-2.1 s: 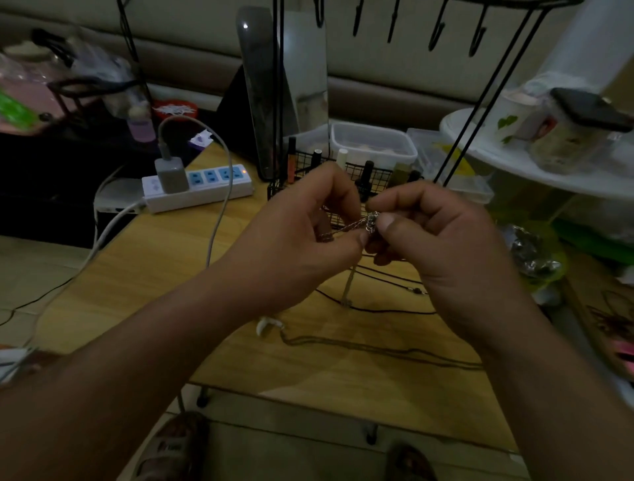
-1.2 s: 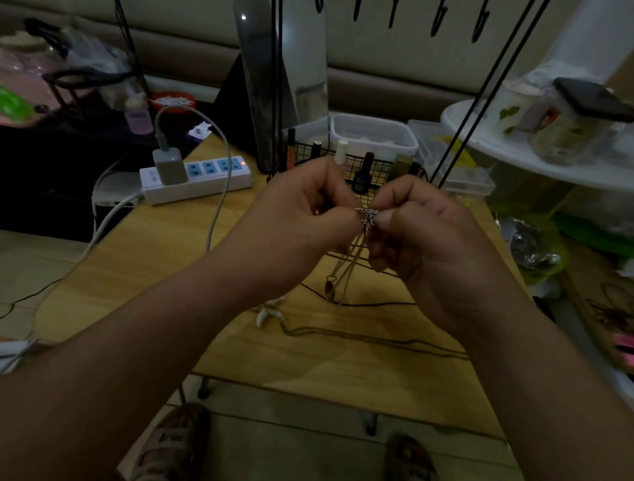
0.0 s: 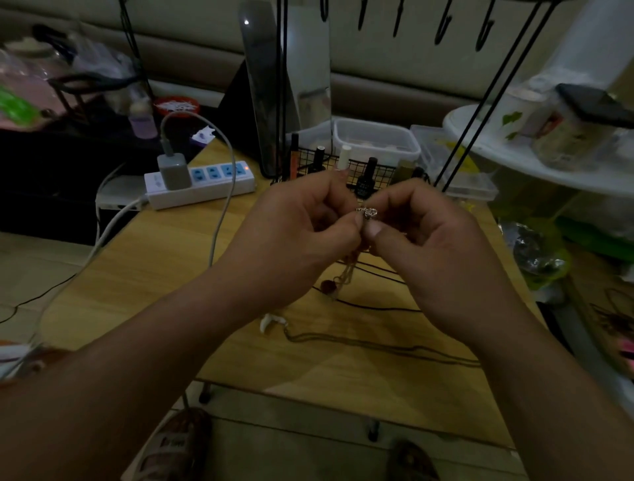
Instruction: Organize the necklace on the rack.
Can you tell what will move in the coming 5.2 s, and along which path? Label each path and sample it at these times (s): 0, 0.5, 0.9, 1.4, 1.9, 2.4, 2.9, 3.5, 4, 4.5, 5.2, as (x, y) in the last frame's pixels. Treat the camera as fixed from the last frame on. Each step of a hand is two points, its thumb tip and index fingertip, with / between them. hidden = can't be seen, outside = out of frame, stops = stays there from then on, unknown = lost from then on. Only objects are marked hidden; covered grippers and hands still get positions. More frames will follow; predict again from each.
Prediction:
silver chain necklace with dark red oval pendant: (367, 214) (369, 223) (356, 284) (369, 229) (365, 232) (364, 245) (373, 235) (358, 245) (372, 228) (361, 238) (367, 231)
left hand: (358, 222)/(356, 223) (358, 230)/(358, 231) (366, 237)/(357, 234) (369, 237)/(363, 232) (356, 235)/(357, 245) (359, 252)/(360, 250) (352, 244)/(355, 234) (319, 196)/(324, 187) (364, 241)/(367, 231) (361, 239)/(356, 243) (350, 236)/(348, 239)
right hand: (365, 226)/(362, 215) (372, 230)/(370, 235) (364, 231)/(368, 232) (377, 230)/(371, 231) (369, 240)/(369, 234) (367, 255)/(371, 250) (387, 235)/(388, 234) (366, 252)/(361, 249) (375, 234)/(376, 236) (367, 236)/(368, 239) (381, 228)/(383, 228)

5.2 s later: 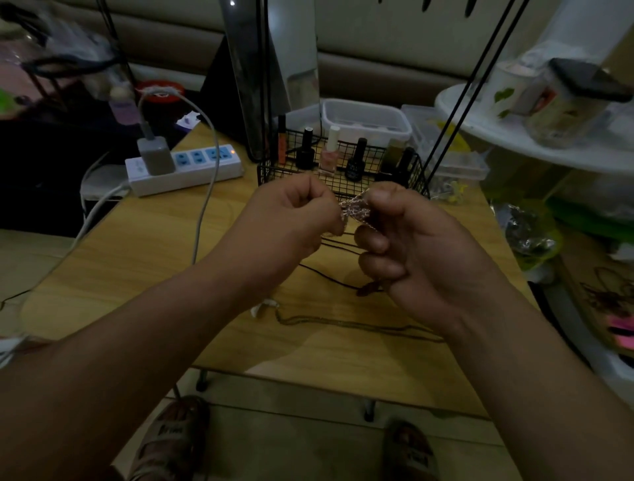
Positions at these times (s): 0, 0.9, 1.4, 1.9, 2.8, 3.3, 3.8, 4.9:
silver chain necklace with dark red oval pendant: (355, 210) (360, 234) (334, 222) (337, 219) (357, 229) (344, 236) (349, 228) (350, 255)
left hand: (337, 216)/(335, 219) (332, 198)/(328, 206) (305, 189)/(323, 166) (326, 188)/(344, 165) (349, 234)/(346, 234) (335, 220)/(336, 220) (340, 225)/(337, 230) (325, 200)/(331, 212)
right hand: (368, 206)/(371, 206) (370, 196)/(363, 218) (387, 185)/(376, 213) (342, 218)/(336, 217) (363, 211)/(358, 224) (349, 235)/(347, 216) (365, 224)/(360, 209) (352, 231)/(354, 236)

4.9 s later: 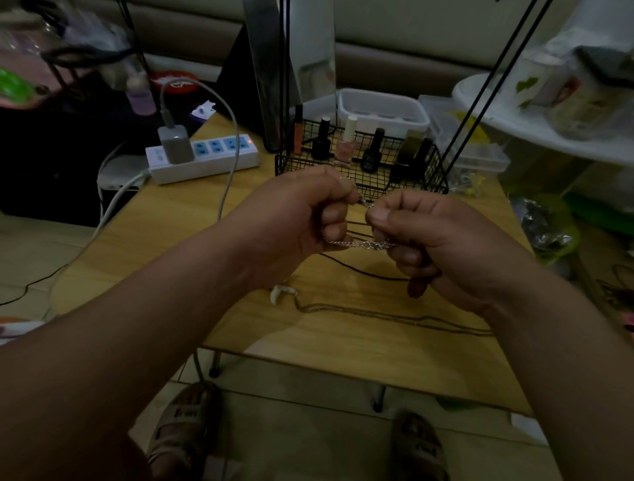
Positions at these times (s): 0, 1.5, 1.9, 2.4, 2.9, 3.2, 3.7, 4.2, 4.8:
silver chain necklace with dark red oval pendant: (371, 244) (382, 212) (396, 233) (400, 220) (384, 209) (381, 206) (375, 216) (375, 207) (371, 214)
left hand: (345, 189)/(352, 201) (335, 160)/(364, 160) (343, 181)/(372, 143) (368, 192)/(346, 220) (351, 191)/(351, 206) (358, 222)/(360, 219) (367, 222)/(368, 217) (362, 207)/(363, 211) (363, 203)/(361, 220)
right hand: (373, 220)/(375, 225) (404, 233)/(387, 236) (413, 210)/(382, 237) (426, 185)/(404, 212) (388, 230)/(374, 227) (388, 221)/(378, 222) (378, 220)/(376, 222) (385, 210)/(379, 214) (377, 215)/(378, 218)

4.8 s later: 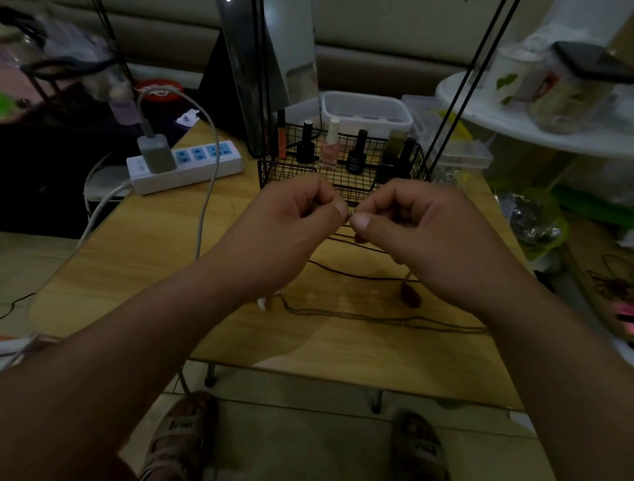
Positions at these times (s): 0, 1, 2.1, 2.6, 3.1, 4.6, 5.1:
silver chain necklace with dark red oval pendant: (351, 216) (355, 203) (353, 211) (350, 223) (349, 237) (357, 216) (357, 214)
left hand: (343, 206)/(341, 222) (354, 207)/(354, 213) (352, 213)/(351, 214) (349, 217)/(343, 220) (350, 232)/(344, 226) (352, 224)/(351, 220) (343, 207)/(351, 220)
right hand: (356, 217)/(357, 220) (363, 206)/(356, 205) (356, 217)/(357, 220) (351, 219)/(353, 226) (350, 233)/(356, 238) (370, 209)/(361, 226) (373, 218)/(365, 209)

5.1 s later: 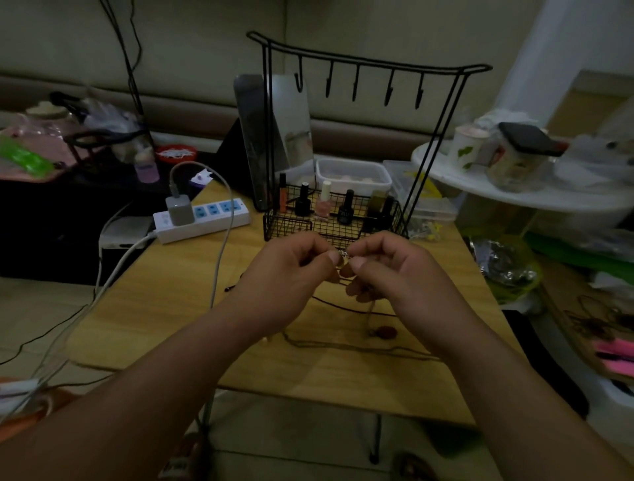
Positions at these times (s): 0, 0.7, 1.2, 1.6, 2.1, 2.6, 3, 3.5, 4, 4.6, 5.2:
silver chain necklace with dark red oval pendant: (344, 259) (356, 278) (354, 307) (358, 294) (358, 282) (357, 271) (348, 275) (345, 279) (341, 276) (342, 271) (341, 277)
left hand: (333, 253)/(339, 263) (354, 263)/(350, 277) (360, 278)/(346, 282) (361, 285)/(354, 283) (349, 279)/(348, 285) (345, 276)/(341, 274) (342, 273)/(341, 275) (333, 274)/(332, 281) (338, 276)/(338, 274) (335, 271)/(337, 273) (335, 275)/(335, 278)
right hand: (356, 262)/(350, 255) (363, 263)/(358, 271) (362, 272)/(354, 289) (365, 274)/(356, 287) (365, 280)/(359, 289) (365, 263)/(360, 275) (354, 264)/(351, 282) (354, 265)/(344, 285) (350, 267)/(339, 283) (343, 275)/(345, 267) (346, 272)/(345, 269)

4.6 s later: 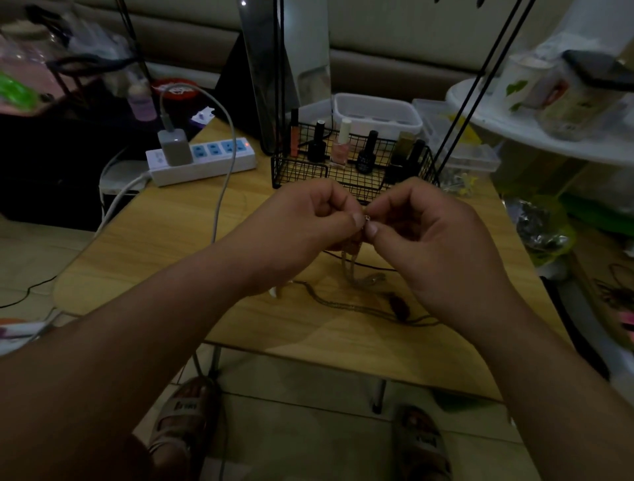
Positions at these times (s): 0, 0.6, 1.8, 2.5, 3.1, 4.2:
left hand: (356, 223)/(358, 225) (356, 228)/(356, 231) (354, 229)/(349, 234) (359, 239)/(349, 240) (359, 243)/(359, 234) (356, 239)/(351, 236)
right hand: (366, 228)/(369, 218) (370, 225)/(369, 221) (374, 222)/(379, 216) (364, 235)/(359, 240) (363, 234)/(367, 248) (364, 233)/(365, 236)

